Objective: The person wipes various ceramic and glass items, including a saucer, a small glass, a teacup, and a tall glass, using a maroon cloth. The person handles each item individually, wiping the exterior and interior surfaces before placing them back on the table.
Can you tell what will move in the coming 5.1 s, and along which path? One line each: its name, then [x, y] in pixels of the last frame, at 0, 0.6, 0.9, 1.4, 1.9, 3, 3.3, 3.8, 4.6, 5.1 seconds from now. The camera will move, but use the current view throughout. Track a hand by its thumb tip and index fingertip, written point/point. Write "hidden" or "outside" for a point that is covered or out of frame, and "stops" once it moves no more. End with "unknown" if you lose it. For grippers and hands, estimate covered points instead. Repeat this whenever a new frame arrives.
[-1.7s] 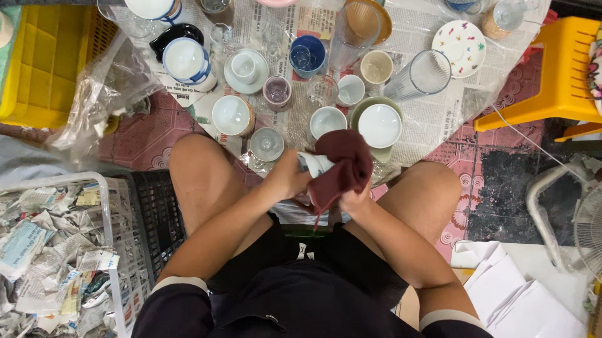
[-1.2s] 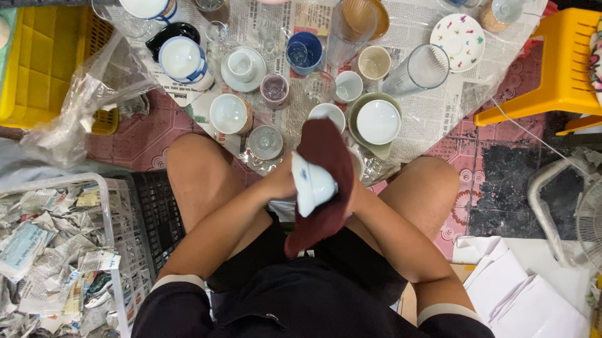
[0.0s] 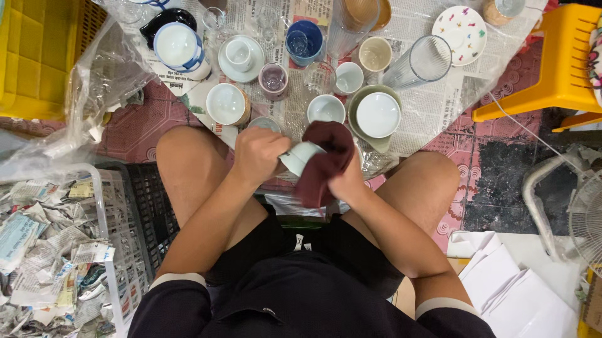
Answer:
maroon cloth: [328, 161] [346, 158] [338, 151] [350, 153] [349, 138] [367, 148] [418, 153] [491, 84] [459, 55] [528, 66]
light blue floral teacup: [302, 159] [310, 164] [309, 171] [314, 175] [313, 153] [339, 183] [378, 139] [522, 35] [454, 25] [486, 9]
left hand: [290, 149]/[282, 149] [323, 167]/[313, 160] [320, 162]/[312, 150] [329, 177]/[325, 165] [325, 159]/[317, 147] [339, 194]/[336, 180] [380, 160]/[382, 156] [432, 205]/[443, 189] [412, 181]/[418, 174] [425, 127]/[431, 104]
right hand: [311, 153]/[316, 136] [315, 170]/[334, 132] [314, 171]/[333, 136] [313, 166]/[331, 133] [330, 143]/[340, 129] [337, 163]/[340, 140] [388, 147]/[406, 127] [527, 59]/[525, 51] [471, 40]/[474, 43] [548, 50]/[541, 42]

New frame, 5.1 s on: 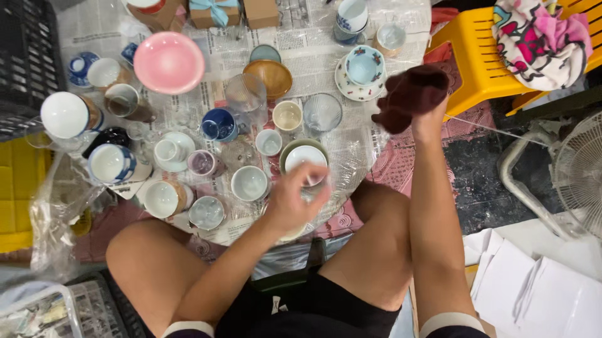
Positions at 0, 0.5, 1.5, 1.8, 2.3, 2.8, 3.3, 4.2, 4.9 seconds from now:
maroon cloth: [412, 96] [392, 152] [426, 150] [293, 256] outside outside [272, 337] [252, 299] [298, 311]
tall ribbed clear glass: [321, 115] [317, 117] [281, 127] [242, 260] outside outside [222, 313] [242, 303] [280, 266]
left hand: [331, 190]/[326, 170] [331, 146]/[300, 85] [297, 153]/[268, 82] [249, 324]/[230, 222] outside/[213, 318] outside/[252, 317] outside/[242, 293] [266, 305]/[254, 270] [237, 305]/[213, 283]
right hand: [418, 80]/[413, 75] [387, 138]/[385, 129] [387, 139]/[397, 108] [252, 254]/[256, 193] outside/[215, 283] outside/[269, 302] outside/[240, 275] [269, 335]/[267, 301] [296, 317]/[286, 281]

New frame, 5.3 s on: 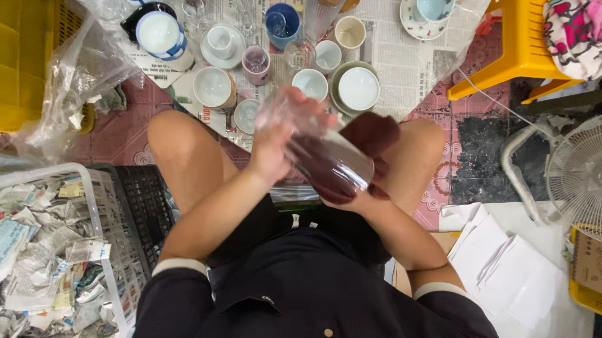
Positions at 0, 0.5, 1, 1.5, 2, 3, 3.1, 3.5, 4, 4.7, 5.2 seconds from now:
maroon cloth: [353, 158] [332, 152] [313, 181] [309, 178] [313, 179] [321, 167] [323, 171] [319, 166] [320, 161] [315, 169] [315, 168]
tall ribbed clear glass: [318, 150] [304, 130] [289, 154] [284, 150] [289, 146] [301, 138] [298, 143] [298, 140] [296, 138] [292, 147] [291, 147]
left hand: [288, 132]/[303, 96] [258, 140]/[278, 89] [267, 161]/[286, 122] [277, 164]/[288, 130] [264, 159]/[296, 113] [300, 162]/[310, 121] [292, 166]/[310, 121] [292, 156]/[308, 114] [275, 146]/[300, 108] [275, 166]/[300, 120] [261, 152]/[287, 113]
right hand: [307, 177]/[303, 144] [300, 172]/[294, 136] [288, 192]/[282, 159] [295, 193]/[288, 160] [301, 187]/[293, 154] [303, 174]/[297, 146] [309, 182]/[300, 153] [299, 173]/[291, 148] [295, 175]/[290, 152] [307, 182]/[298, 152] [302, 183]/[295, 160]

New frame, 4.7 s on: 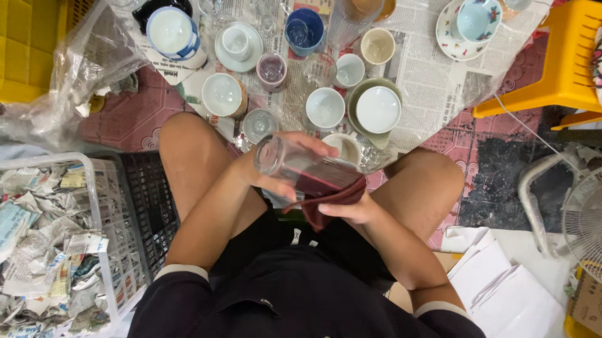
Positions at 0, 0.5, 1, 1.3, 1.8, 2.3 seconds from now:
maroon cloth: [329, 193] [328, 191] [319, 195] stops
tall ribbed clear glass: [309, 171] [307, 171] [302, 162] [299, 163] [296, 161] [303, 158]
left hand: [290, 195]/[321, 146] [277, 181]/[308, 139] [280, 160]/[295, 130] [283, 161]/[292, 131] [275, 165]/[288, 128] [285, 166]/[296, 127]
right hand: [320, 205]/[313, 174] [313, 204]/[309, 180] [303, 201]/[302, 173] [301, 198]/[301, 170] [304, 202]/[301, 172] [306, 201]/[303, 174]

